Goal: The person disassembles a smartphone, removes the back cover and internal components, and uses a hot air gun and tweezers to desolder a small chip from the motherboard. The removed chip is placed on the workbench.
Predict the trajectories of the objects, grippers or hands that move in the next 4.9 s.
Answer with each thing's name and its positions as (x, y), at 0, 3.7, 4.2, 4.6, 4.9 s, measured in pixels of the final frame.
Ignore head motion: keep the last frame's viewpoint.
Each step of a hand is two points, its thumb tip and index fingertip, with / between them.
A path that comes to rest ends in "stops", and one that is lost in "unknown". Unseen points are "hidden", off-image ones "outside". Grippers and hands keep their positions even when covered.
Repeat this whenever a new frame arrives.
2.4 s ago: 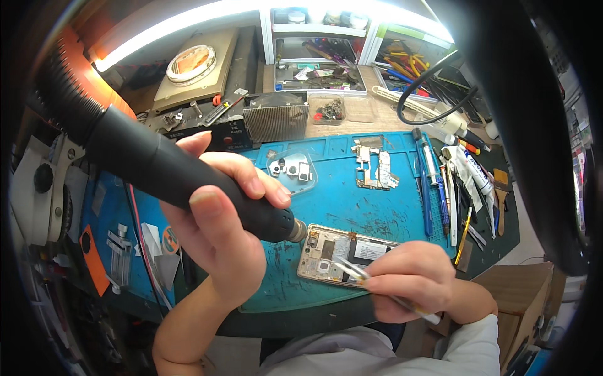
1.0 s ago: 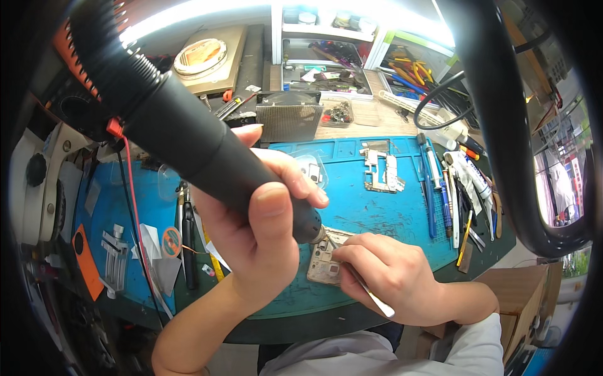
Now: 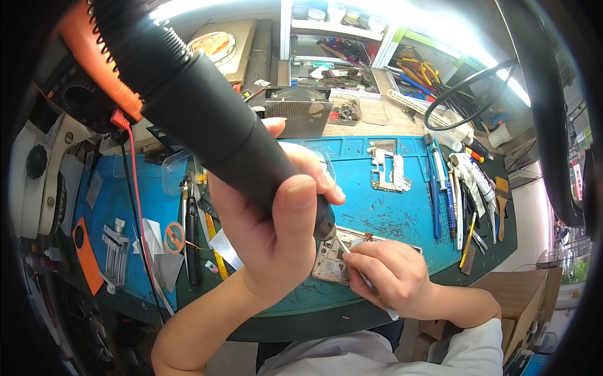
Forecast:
black hot air gun: (240, 150) hidden hidden (239, 136) (225, 140)
metal tweezers with yellow label: (366, 278) (363, 273) (363, 272) (373, 277) (387, 277)
right hand: (355, 269)/(352, 256) (368, 278)/(353, 255) (366, 277)/(353, 256) (371, 269)/(361, 258) (376, 273)/(369, 264)

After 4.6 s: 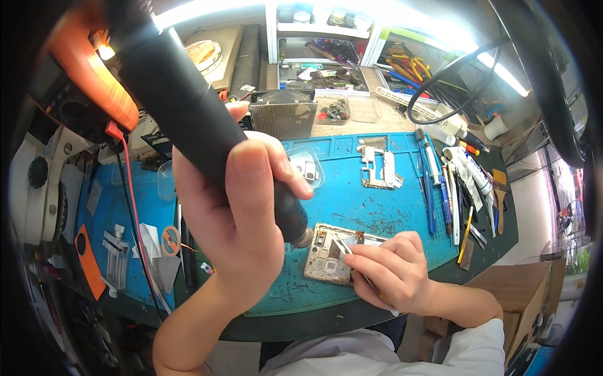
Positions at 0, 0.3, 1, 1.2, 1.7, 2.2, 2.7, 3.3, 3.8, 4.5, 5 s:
black hot air gun: (217, 141) (206, 145) (230, 148) (228, 147) (229, 147) (230, 146) (231, 146) (224, 143) (228, 141) (231, 142) (233, 142)
metal tweezers with yellow label: (366, 275) (379, 275) (364, 275) (363, 277) (350, 285) (348, 284) (348, 284) (348, 282) (349, 282) (349, 282) (358, 281)
left hand: (230, 158)/(242, 103) (206, 143)/(234, 100) (239, 170)/(257, 115) (239, 167)/(257, 113) unknown
right hand: (364, 268)/(353, 257) (368, 271)/(360, 262) (347, 268)/(345, 259) (346, 271)/(344, 260) (344, 277)/(338, 264) (344, 276)/(338, 265) (345, 277)/(339, 263) (348, 275)/(341, 260) (348, 276)/(341, 260) (346, 275)/(340, 259) (346, 271)/(344, 259)

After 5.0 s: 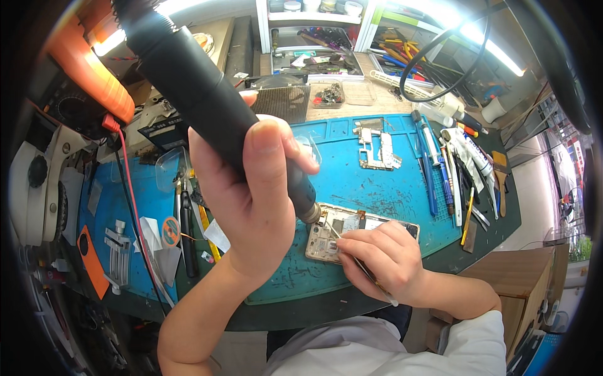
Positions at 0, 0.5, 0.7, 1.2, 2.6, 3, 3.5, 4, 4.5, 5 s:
black hot air gun: (224, 120) (223, 128) (227, 129) (222, 129) (237, 125) (236, 123) (229, 124) (230, 123) (239, 126) (239, 123)
metal tweezers with yellow label: (361, 264) (429, 211) (431, 213) (457, 239) (359, 261) (359, 258) (368, 249) (371, 241) (388, 215) (349, 221)
left hand: (251, 136)/(254, 93) (238, 129)/(244, 93) (236, 128)/(241, 95) (234, 127)/(244, 94) (254, 134)/(264, 94) (250, 130)/(261, 92) (244, 126)/(258, 89) (245, 123)/(256, 84) (256, 119)/(261, 83) (256, 118)/(261, 85)
right hand: (348, 254)/(345, 241) (435, 197)/(403, 197) (436, 198)/(408, 196) (440, 241)/(442, 218) (347, 257)/(345, 244) (343, 257)/(342, 240) (346, 251)/(344, 232) (349, 243)/(350, 224) (360, 232)/(361, 211) (334, 222)/(340, 218)

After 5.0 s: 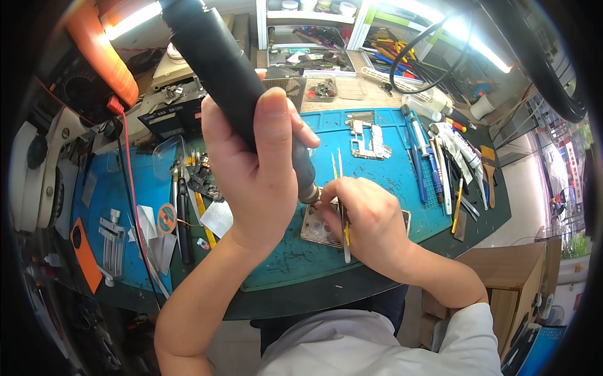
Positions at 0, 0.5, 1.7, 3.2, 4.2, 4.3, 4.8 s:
black hot air gun: (245, 103) (214, 94) (163, 171) (155, 216) (147, 207) (146, 202) (145, 184)
metal tweezers with yellow label: (342, 207) (402, 202) (452, 246) (455, 235) stops
small square phone component: (318, 203) (358, 214) (420, 231) stops
left hand: (262, 98)/(265, 72) (238, 81)/(239, 70) (130, 93)/(152, 75) (107, 174)/(131, 119) (92, 174)/(126, 121) (96, 170)/(129, 120) (100, 142)/(132, 101)
right hand: (328, 208)/(334, 204) (363, 210)/(369, 203) (419, 249)/(431, 238) (432, 242)/(440, 228) (430, 234)/(434, 222) (430, 233)/(435, 221) (424, 240)/(432, 224)

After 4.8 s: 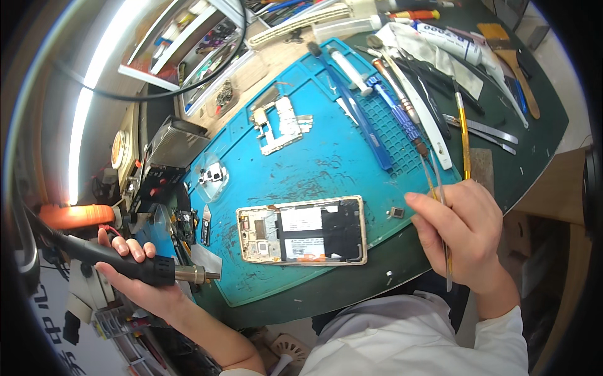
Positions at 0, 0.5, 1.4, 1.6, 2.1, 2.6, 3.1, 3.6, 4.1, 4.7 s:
black hot air gun: (132, 265) (113, 296) hidden hidden hidden hidden hidden hidden hidden hidden
metal tweezers with yellow label: (443, 221) (433, 224) (426, 212) (426, 214) (422, 222) (483, 161) (474, 122) stops
opened smartphone: (301, 231) (301, 231) (301, 231) (301, 231) (301, 231) (301, 231) (300, 230) (275, 232) (273, 237) (273, 237)
blue toothbrush: (353, 106) (353, 106) (353, 106) (353, 106) (353, 106) (353, 106) (352, 98) (463, 79) (491, 109) (441, 111)
left hand: (97, 265)/(103, 228) (83, 282)/(76, 262) unknown
right hand: (422, 219)/(415, 199) (426, 235)/(415, 207) (408, 213)/(408, 203) (410, 216)/(410, 204) (404, 222)/(405, 197) (490, 148)/(485, 121) (363, 127)/(363, 95) (496, 132)/(485, 96) (498, 154)/(503, 130) (474, 170)/(469, 136)

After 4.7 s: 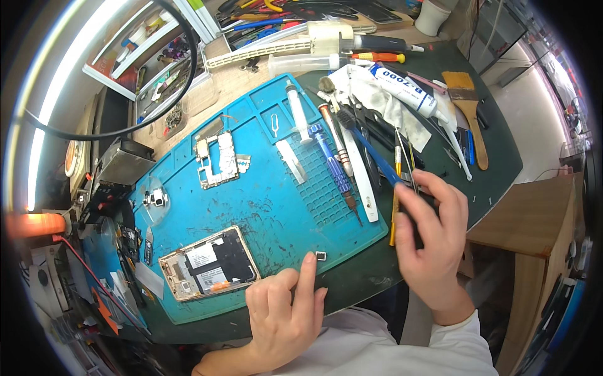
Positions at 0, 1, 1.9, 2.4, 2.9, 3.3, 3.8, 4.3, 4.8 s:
blue toothbrush: (380, 162) (378, 174) (377, 174) (377, 173) (380, 174) (388, 175) (433, 191) (386, 191) (350, 209)
spray can with red straw: hidden hidden hidden hidden hidden hidden hidden (80, 352) (87, 333)
left hand: (317, 293)/(309, 260) (318, 297)/(313, 263) (319, 298)/(315, 266) (319, 297)/(315, 265) (319, 297)/(315, 264) (317, 289)/(313, 260) (327, 307)/(314, 311) (118, 339)/(104, 338) (88, 325)/(79, 338)
right hand: (406, 217)/(404, 188) (341, 263)/(337, 250) (341, 262)/(337, 249) (342, 261)/(337, 249) (346, 262)/(336, 250) (403, 204)/(406, 178) (439, 201)/(441, 169) (400, 217)/(400, 180) (374, 234)/(371, 192)

